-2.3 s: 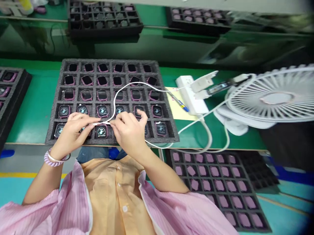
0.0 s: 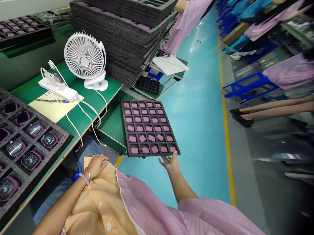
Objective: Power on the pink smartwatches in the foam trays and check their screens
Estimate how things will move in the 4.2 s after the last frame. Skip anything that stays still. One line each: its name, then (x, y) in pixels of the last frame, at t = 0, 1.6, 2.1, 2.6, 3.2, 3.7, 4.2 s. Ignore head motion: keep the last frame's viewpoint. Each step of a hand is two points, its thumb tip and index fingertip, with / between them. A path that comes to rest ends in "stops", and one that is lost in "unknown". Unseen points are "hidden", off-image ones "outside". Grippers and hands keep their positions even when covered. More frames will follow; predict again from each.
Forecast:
black foam tray of pink smartwatches: (149, 127) hidden outside outside outside outside outside

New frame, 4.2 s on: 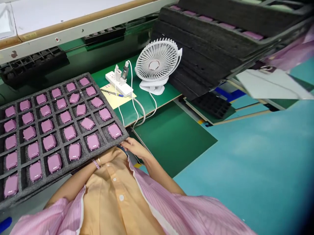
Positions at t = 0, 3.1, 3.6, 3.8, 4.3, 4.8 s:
white charging cable: (121, 114) (68, 112) (69, 94) (72, 85) (65, 87) (62, 85)
white charging cable: (135, 108) (143, 111) (139, 112) (137, 112) (131, 113) (127, 108)
right hand: (118, 141)/(123, 144) (135, 145)/(139, 144) unknown

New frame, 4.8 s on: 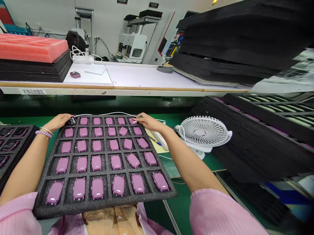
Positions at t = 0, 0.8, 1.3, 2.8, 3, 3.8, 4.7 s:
white charging cable: (115, 113) (115, 115) (119, 114) (118, 113) (117, 112) (94, 113) (120, 114)
white charging cable: (167, 157) (183, 133) (181, 151) (183, 139) (182, 140) (183, 142) (182, 147)
left hand: (75, 116)/(76, 119) (76, 118)/(74, 122) (70, 126)/(75, 116) (77, 117)/(70, 118) (80, 117)/(76, 117) (85, 117)/(84, 118) (85, 116)/(85, 119)
right hand: (138, 121)/(131, 119) (136, 119)/(134, 121) (136, 120)/(134, 120) (136, 118)/(132, 120) (137, 113)/(132, 116) (125, 117)/(122, 120) (123, 118)/(120, 120)

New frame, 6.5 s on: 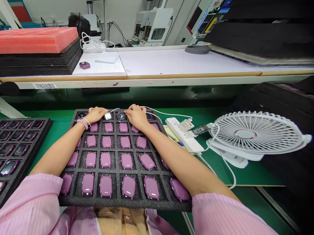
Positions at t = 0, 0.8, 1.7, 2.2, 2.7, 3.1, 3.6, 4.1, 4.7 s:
white charging cable: (147, 108) (113, 107) (128, 110) (128, 109) stops
left hand: (107, 109)/(108, 115) (107, 106)/(106, 106) (81, 129)/(82, 124) (82, 121)/(81, 124) (83, 121)/(80, 125) (84, 121)/(82, 124) (82, 121)/(82, 124) (77, 120)/(81, 123) (82, 122)/(81, 124)
right hand: (126, 112)/(122, 114) (134, 106)/(129, 108) (162, 128)/(157, 129) (157, 123)/(151, 124) (160, 124)/(152, 124) (149, 127)/(147, 121) (151, 128)/(149, 123) (151, 128)/(153, 117) (159, 123)/(154, 122)

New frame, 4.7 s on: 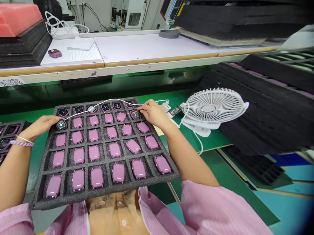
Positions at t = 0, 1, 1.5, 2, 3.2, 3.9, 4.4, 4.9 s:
white charging cable: (112, 99) (113, 99) (114, 98) (113, 95) (118, 95) (118, 96) (120, 94) (119, 93)
left hand: (64, 121)/(64, 123) (73, 120)/(73, 120) (81, 127)/(82, 121) (78, 118)/(79, 124) (77, 116)/(80, 121) (86, 117)/(87, 117) (95, 123)/(94, 119) (92, 116)/(89, 124)
right hand: (141, 110)/(136, 110) (134, 111)/(133, 112) (125, 117)/(124, 121) unknown

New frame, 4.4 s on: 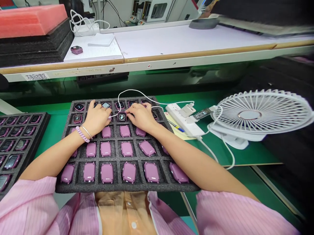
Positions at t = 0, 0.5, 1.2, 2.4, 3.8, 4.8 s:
white charging cable: (137, 91) (137, 90) (136, 90) (125, 108) (129, 104) (130, 105)
left hand: (108, 119)/(108, 115) (106, 112)/(103, 119) (106, 112)/(102, 119) (76, 134)/(78, 130) (79, 127)/(77, 129) (79, 126)/(77, 129)
right hand: (127, 113)/(124, 115) (128, 112)/(124, 116) (128, 112)/(124, 116) (169, 126)/(166, 129) (165, 122)/(161, 126) (165, 123)/(162, 127)

